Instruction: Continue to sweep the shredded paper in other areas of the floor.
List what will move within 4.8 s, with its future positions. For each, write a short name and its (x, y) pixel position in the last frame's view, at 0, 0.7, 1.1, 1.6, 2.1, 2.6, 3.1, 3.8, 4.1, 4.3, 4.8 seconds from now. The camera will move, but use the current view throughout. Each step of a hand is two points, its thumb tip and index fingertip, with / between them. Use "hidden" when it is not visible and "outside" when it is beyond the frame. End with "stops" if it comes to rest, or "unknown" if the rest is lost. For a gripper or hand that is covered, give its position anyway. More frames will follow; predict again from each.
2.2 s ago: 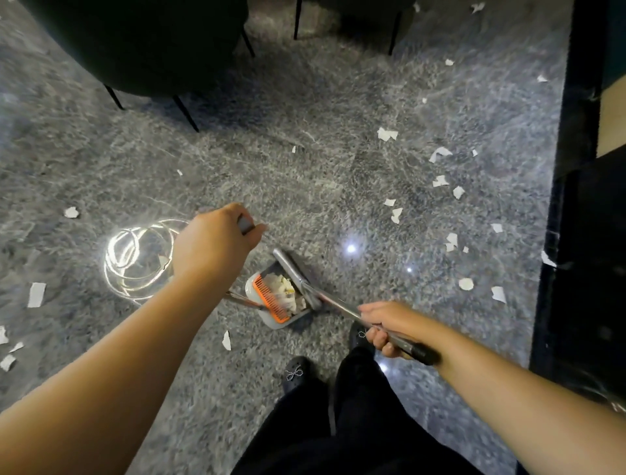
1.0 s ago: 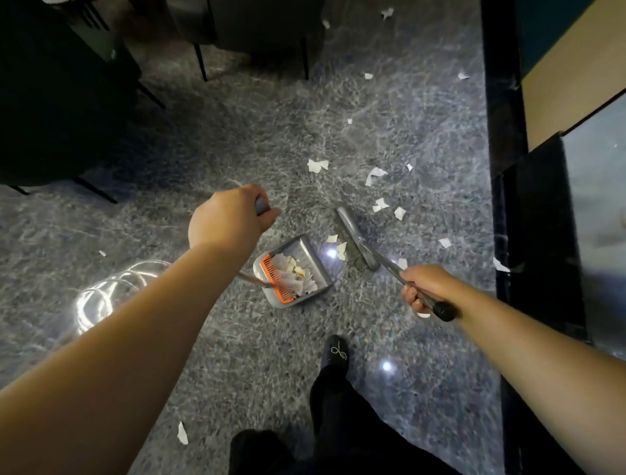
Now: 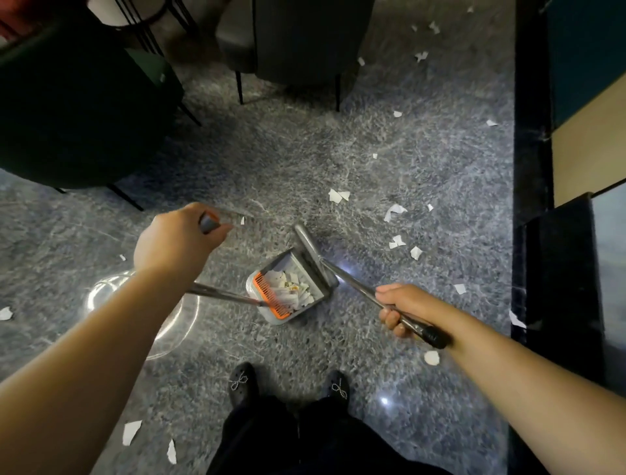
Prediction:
grey dustpan with orange comb: (284, 289) (126, 209) (107, 195) (97, 189) (173, 154) (286, 111) (299, 102) (314, 87) (357, 88) (387, 85) (416, 77)
broom with metal handle: (342, 275) (236, 210) (211, 195) (181, 202) (271, 170) (363, 139) (344, 140) (371, 134) (422, 140) (455, 145) (464, 151)
left hand: (231, 222)/(214, 221) (81, 146)/(71, 152) (80, 123)/(68, 130) (83, 123)/(69, 132) (154, 95)/(143, 97) (280, 64)/(268, 67) (299, 51)/(287, 55) (316, 31)/(307, 32) (373, 44)/(365, 41) (408, 47)/(400, 43) (444, 42)/(433, 39)
right hand: (376, 296)/(370, 292) (251, 221)/(255, 221) (219, 202)/(221, 210) (211, 207)/(207, 208) (286, 184)/(288, 182) (376, 148)/(374, 153) (363, 153)/(359, 150) (377, 155)/(374, 156) (427, 158)/(426, 162) (462, 160)/(456, 167) (470, 169)/(467, 167)

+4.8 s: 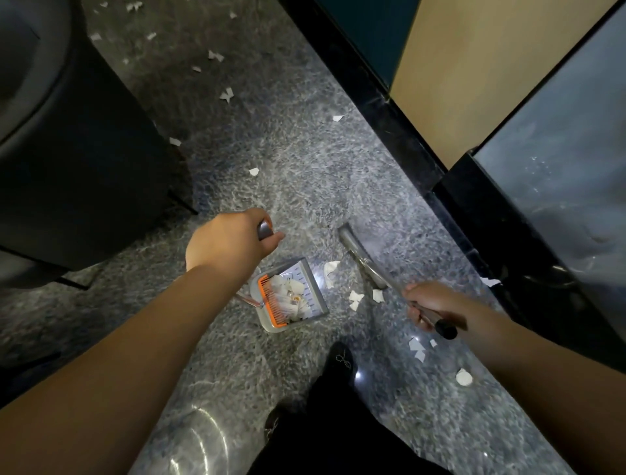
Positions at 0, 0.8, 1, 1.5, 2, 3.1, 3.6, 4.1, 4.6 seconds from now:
grey dustpan with orange comb: (286, 297) (265, 326) (251, 339) (251, 346) (269, 343) (204, 471) (179, 474) outside outside
broom with metal handle: (381, 276) (328, 327) (339, 340) (381, 356) (325, 371) (324, 463) (290, 461) (248, 460) (308, 461)
left hand: (280, 230)/(264, 230) (244, 249)/(229, 249) (231, 260)/(218, 256) (247, 281)/(237, 269) (305, 272)/(288, 263) (209, 397)/(197, 381) (189, 401)/(180, 386) (192, 407)/(176, 396) (220, 406)/(203, 397)
right hand: (405, 297)/(402, 298) (362, 362)/(357, 355) (370, 386)/(361, 367) (399, 402)/(390, 388) (351, 415)/(342, 403) outside outside outside outside

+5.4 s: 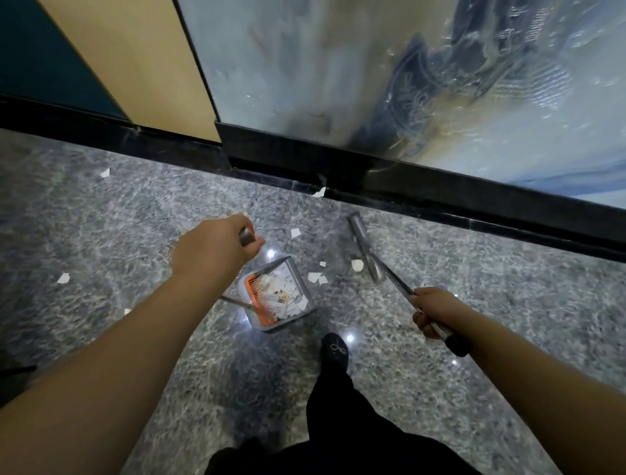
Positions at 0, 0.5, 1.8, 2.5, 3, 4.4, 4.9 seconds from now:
grey dustpan with orange comb: (274, 295) (300, 246) (256, 260) (259, 181) (269, 150) (252, 172) (234, 193)
broom with metal handle: (384, 268) (401, 226) (317, 260) (337, 160) (334, 131) (322, 160) (297, 195)
left hand: (260, 236)/(247, 234) (288, 189)/(274, 187) (224, 200)/(211, 202) (233, 132)/(220, 137) (241, 109)/(228, 113) (213, 130)/(200, 132) (211, 155)/(198, 156)
right hand: (410, 298)/(406, 302) (421, 247)/(420, 253) (346, 275)/(338, 277) (365, 172)/(359, 173) (366, 139)/(364, 145) (346, 173)/(344, 178) (330, 211)/(324, 215)

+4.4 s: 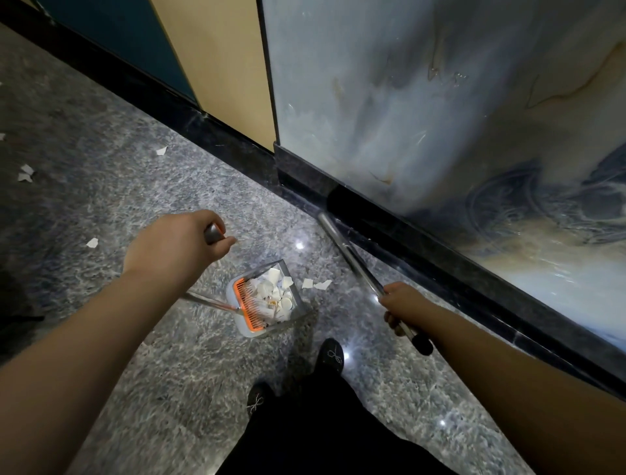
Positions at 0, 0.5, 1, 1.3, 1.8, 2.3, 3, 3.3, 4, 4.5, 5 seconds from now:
grey dustpan with orange comb: (262, 299) (232, 319) (204, 342) (155, 359) (15, 409) outside outside outside outside outside outside
broom with metal handle: (360, 269) (316, 305) (274, 338) (247, 327) (156, 318) (54, 294) outside outside outside outside (8, 51)
left hand: (234, 237)/(219, 233) (221, 264)/(207, 259) (172, 286)/(157, 279) (92, 313)/(76, 313) outside outside outside outside outside outside outside
right hand: (381, 299)/(378, 300) (345, 343)/(337, 344) (313, 363)/(310, 357) (292, 355)/(283, 345) (194, 329)/(204, 320) (108, 273)/(101, 277) (21, 246)/(21, 253) (10, 209)/(3, 212) outside outside (32, 57)/(25, 59)

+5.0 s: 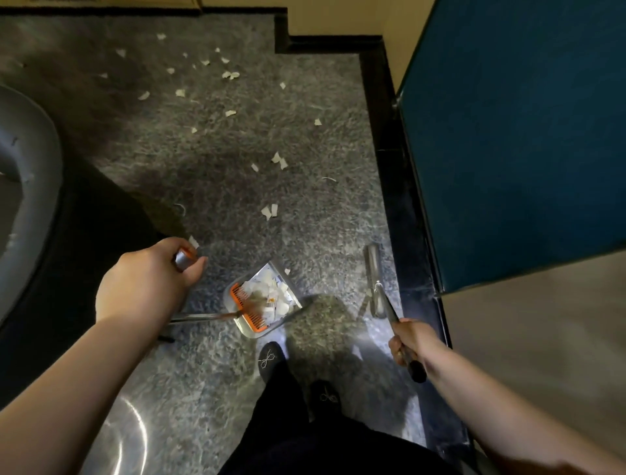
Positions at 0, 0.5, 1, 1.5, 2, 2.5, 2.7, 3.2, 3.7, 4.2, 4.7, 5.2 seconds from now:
grey dustpan with orange comb: (260, 302) (227, 266) (170, 244) (176, 224) (215, 202) (214, 208) (210, 218) (203, 245) (199, 266) (190, 264) (150, 195) (132, 167)
broom with metal handle: (384, 300) (357, 283) (265, 235) (271, 187) (282, 162) (267, 198) (263, 220) (262, 210) (253, 246) (234, 208) (200, 158) (157, 119)
left hand: (205, 256)/(194, 254) (182, 217)/(172, 218) (134, 206)/(126, 209) (140, 194)/(129, 198) (165, 183)/(153, 188) (169, 183)/(160, 191) (167, 192)/(160, 200) (145, 223)/(133, 231) (146, 242)/(135, 253) (127, 249)/(119, 264) (90, 182)/(83, 196) (80, 168)/(71, 180)
right hand: (398, 329)/(391, 331) (369, 307)/(361, 305) (287, 256)/(284, 252) (291, 200)/(288, 205) (301, 163)/(299, 171) (295, 195)/(291, 198) (289, 208)/(286, 216) (290, 202)/(283, 204) (280, 232)/(275, 235) (266, 198)/(261, 201) (219, 141)/(217, 147) (175, 112)/(175, 114)

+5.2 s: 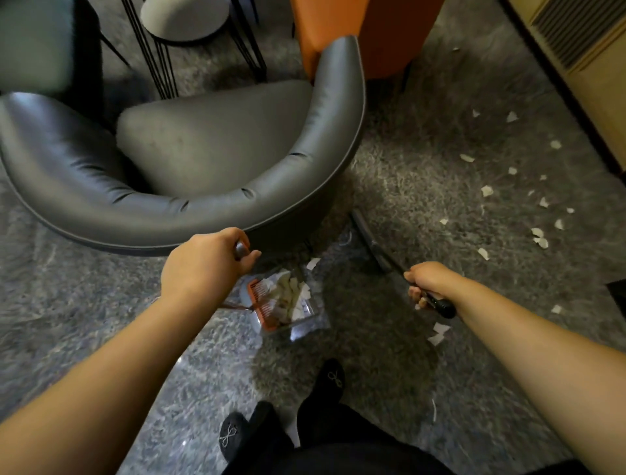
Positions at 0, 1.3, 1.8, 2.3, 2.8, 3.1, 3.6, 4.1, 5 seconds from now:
grey dustpan with orange comb: (277, 300) (266, 340) (284, 373) (426, 401) (512, 363) (524, 346) (501, 317) (527, 333) (586, 460)
broom with metal handle: (388, 258) (328, 357) (356, 402) (484, 453) (584, 438) (562, 406) (488, 363) (513, 416) outside
left hand: (258, 251)/(242, 248) (271, 275)/(254, 275) (274, 315)/(263, 303) (427, 336)/(413, 324) (564, 293)/(549, 280) (575, 283)/(560, 272) (553, 263)/(535, 258) (575, 299)/(569, 283) outside
right hand: (405, 276)/(403, 278) (371, 397)/(367, 378) (391, 463)/(391, 437) outside outside/(586, 467) (572, 439)/(556, 436) (507, 407)/(498, 399) (513, 467)/(502, 453) outside

